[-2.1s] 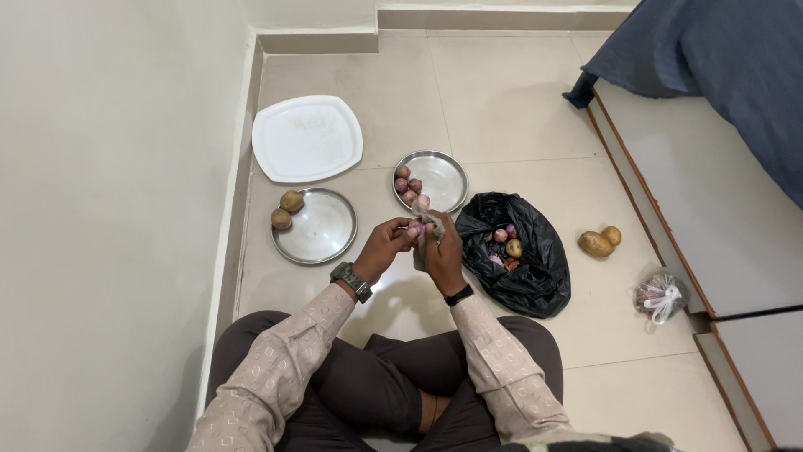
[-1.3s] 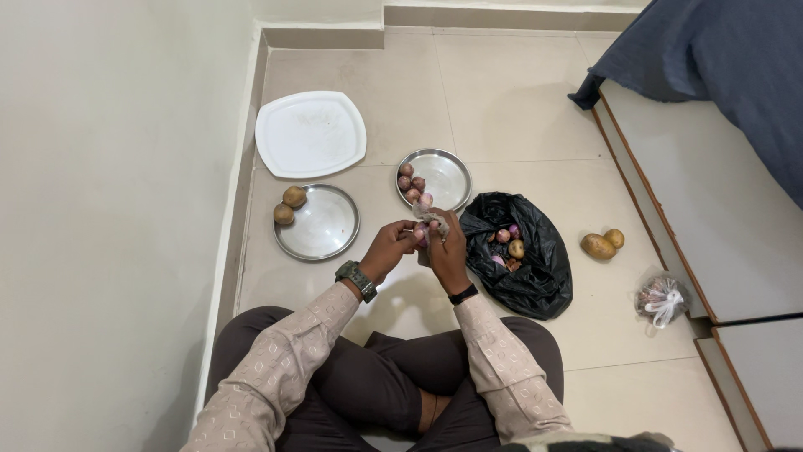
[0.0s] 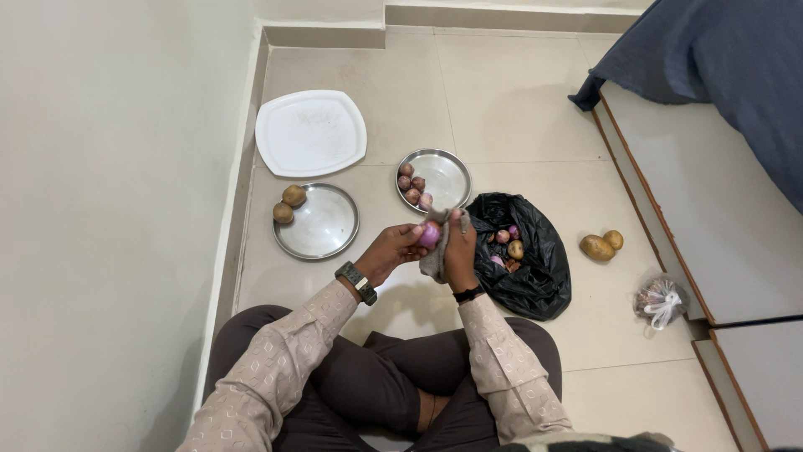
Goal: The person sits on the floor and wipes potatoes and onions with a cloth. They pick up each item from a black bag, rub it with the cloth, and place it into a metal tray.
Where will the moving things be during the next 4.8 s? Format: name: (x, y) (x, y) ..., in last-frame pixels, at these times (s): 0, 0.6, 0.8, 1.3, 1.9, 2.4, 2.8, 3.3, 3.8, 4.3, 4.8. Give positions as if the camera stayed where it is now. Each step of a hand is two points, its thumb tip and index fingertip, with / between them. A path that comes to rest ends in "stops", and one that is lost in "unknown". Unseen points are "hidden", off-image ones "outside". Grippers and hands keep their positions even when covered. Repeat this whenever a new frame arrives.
grey cloth: (437, 251) (436, 246) (436, 229) (431, 225) (434, 247) (430, 239) (417, 234) (412, 234) (404, 241) (420, 228) (414, 235)
purple onion: (429, 235) (427, 236) (423, 232) (422, 232) (428, 237) (411, 215) (403, 215) (402, 213) (401, 212) (404, 210) (406, 205)
left hand: (419, 226)/(430, 232) (423, 232)/(425, 229) (421, 228)/(422, 228) (423, 230)/(422, 229) (422, 232)/(424, 231) (407, 216)/(408, 207) (398, 215)/(404, 209) (393, 213)/(404, 209) (392, 211)/(402, 207) (392, 211)/(404, 207) (397, 207)/(412, 198)
right hand: (458, 212)/(439, 217) (448, 212)/(438, 217) (441, 220)/(434, 215) (434, 220)/(428, 216) (445, 208)/(431, 216) (437, 217)/(436, 199) (425, 243)/(411, 207) (420, 251)/(402, 220) (410, 256)/(393, 233) (428, 238)/(416, 210) (420, 247)/(409, 217)

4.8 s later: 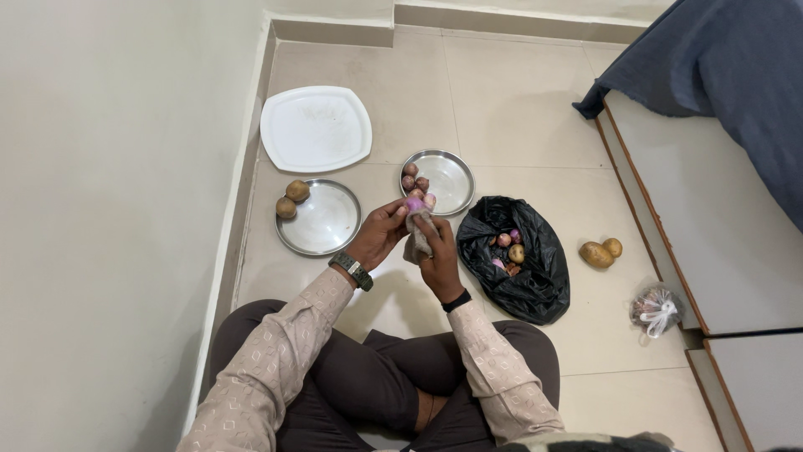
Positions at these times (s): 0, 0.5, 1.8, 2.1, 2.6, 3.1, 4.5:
grey cloth: (419, 236) (422, 246) (424, 252) (416, 250) (426, 251) (426, 252) (433, 264)
purple onion: (413, 206) (414, 209) (425, 220) (409, 211) (417, 219) (421, 223) (434, 240)
left hand: (404, 207)/(418, 199) (410, 210)/(417, 197) (423, 229)/(420, 209) (414, 220)/(407, 199) (420, 228)/(417, 210) (424, 232)/(422, 215) (431, 249)/(432, 228)
right hand: (424, 248)/(415, 218) (431, 228)/(427, 208) (444, 221)/(434, 209) (427, 227)/(423, 217) (440, 224)/(432, 208) (439, 225)/(434, 212) (445, 219)/(434, 222)

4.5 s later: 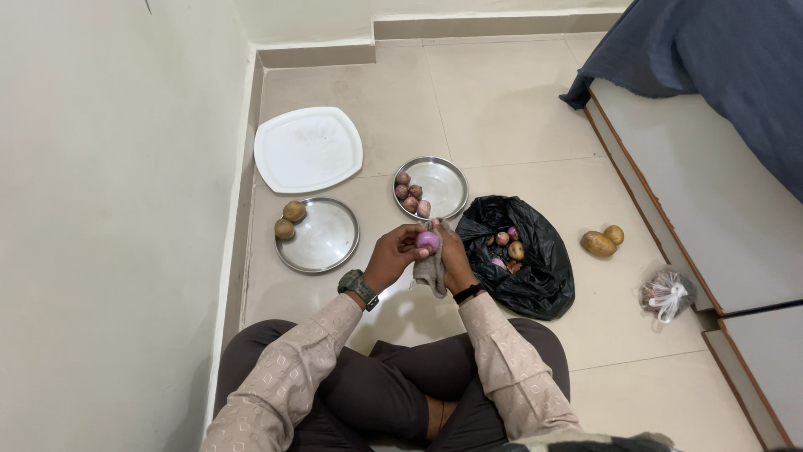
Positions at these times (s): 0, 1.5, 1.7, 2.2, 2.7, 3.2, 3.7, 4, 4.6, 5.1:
grey cloth: (430, 266) (431, 267) (425, 255) (424, 259) (428, 262) (429, 262) (427, 261) (425, 260) (432, 254) (416, 237)
purple onion: (428, 242) (424, 244) (418, 239) (421, 242) (421, 241) (421, 237) (422, 235) (421, 239) (403, 221) (381, 214)
left hand: (425, 251)/(425, 231) (426, 254)/(420, 237) (423, 249)/(417, 236) (423, 251)/(419, 236) (423, 250)/(419, 234) (422, 246)/(418, 227) (423, 246)/(421, 226) (423, 249)/(421, 230) (401, 221)/(401, 213) (377, 217)/(374, 207)
right hand: (437, 221)/(427, 225) (441, 217)/(429, 231) (428, 223)/(425, 229) (436, 221)/(426, 229) (436, 216)/(425, 230) (448, 218)/(431, 225) (447, 218)/(428, 226) (440, 215)/(429, 226) (452, 214)/(435, 217) (425, 213)/(419, 200)

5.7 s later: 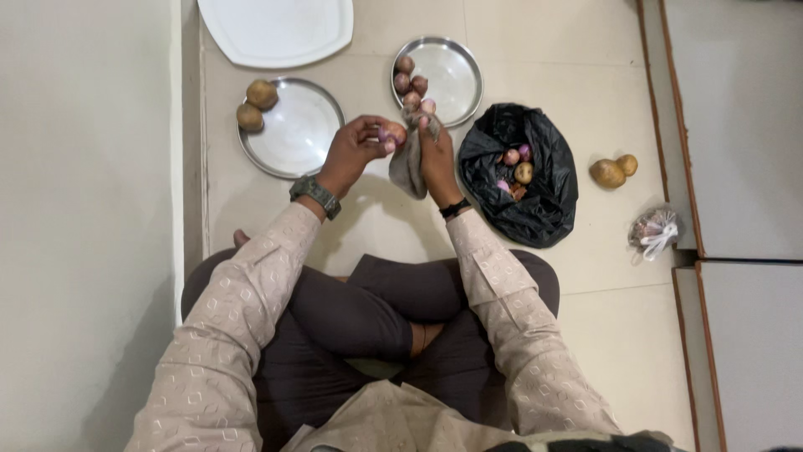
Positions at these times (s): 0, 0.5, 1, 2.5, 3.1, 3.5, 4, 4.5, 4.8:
grey cloth: (410, 159) (407, 164) (413, 166) (416, 146) (421, 151) (415, 151) (428, 153) (414, 149) (422, 144)
purple onion: (391, 134) (390, 139) (403, 150) (406, 150) (409, 148) (405, 151) (392, 129) stops
left hand: (391, 146)/(389, 127) (389, 152)/(387, 129) (404, 165)/(403, 141) (405, 155)/(409, 142) (405, 153)/(407, 147) (404, 155)/(409, 141) (387, 132)/(392, 124) (390, 140)/(393, 123) (391, 144)/(392, 126)
right hand: (424, 118)/(411, 115) (420, 130)/(410, 124) (436, 121)/(416, 124) (421, 133)/(417, 130) (433, 118)/(418, 128) (420, 124)/(414, 127) (431, 145)/(429, 124) (418, 163)/(405, 135) (430, 157)/(419, 117)

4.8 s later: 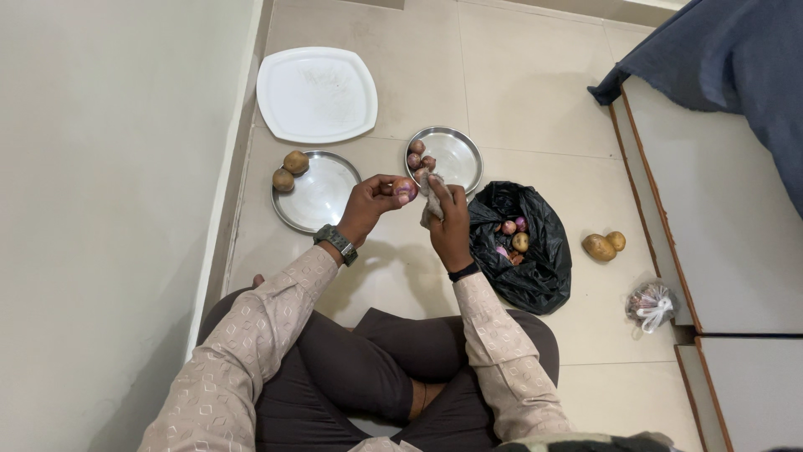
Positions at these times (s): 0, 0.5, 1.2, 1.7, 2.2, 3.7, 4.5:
grey cloth: (430, 200) (426, 205) (392, 213) (396, 212) (468, 225) (579, 205) (605, 213)
purple onion: (404, 190) (408, 194) (394, 177) (395, 181) (383, 195) hidden (445, 161)
left hand: (403, 198)/(404, 183) (408, 205)/(409, 186) (388, 179)/(398, 176) (382, 184)/(395, 188) (388, 201)/(380, 189) (470, 174)/(472, 172) (485, 251)/(496, 233)
right hand: (437, 212)/(429, 176) (430, 197)/(428, 179) (397, 233)/(387, 201) (404, 228)/(390, 200) (469, 200)/(459, 195) (619, 190)/(608, 179) (648, 205)/(638, 192)

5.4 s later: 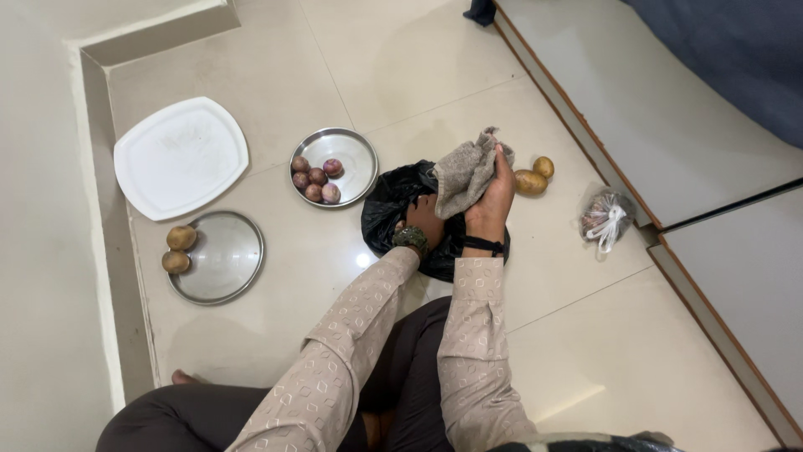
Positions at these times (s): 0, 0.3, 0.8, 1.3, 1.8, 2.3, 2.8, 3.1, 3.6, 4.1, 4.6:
grey cloth: (465, 173) (468, 174) (464, 180) (319, 255) (275, 276) (271, 275) (289, 281) (319, 239) (328, 218) (295, 233) (281, 238)
yellow-brown potato: hidden (430, 215) (250, 250) (186, 284) (186, 300) (180, 300) (187, 298) (181, 308) (165, 298) (176, 300) (174, 322)
left hand: (443, 219)/(443, 200) (432, 225)/(429, 201) (253, 239)/(279, 230) (236, 256)/(239, 231) (246, 265)/(258, 233) (240, 264)/(257, 233) (259, 264)/(253, 232) (262, 271)/(254, 235) (241, 262)/(240, 233) (250, 264)/(244, 230) (270, 280)/(253, 244)
right hand: (502, 147)/(489, 137) (504, 147)/(491, 137) (497, 157)/(485, 148) (318, 226)/(316, 207) (272, 255)/(259, 242) (282, 268)/(254, 252) (285, 248)/(278, 231) (340, 205)/(320, 199) (376, 208)/(345, 195) (302, 236)/(283, 225) (297, 243)/(271, 234)

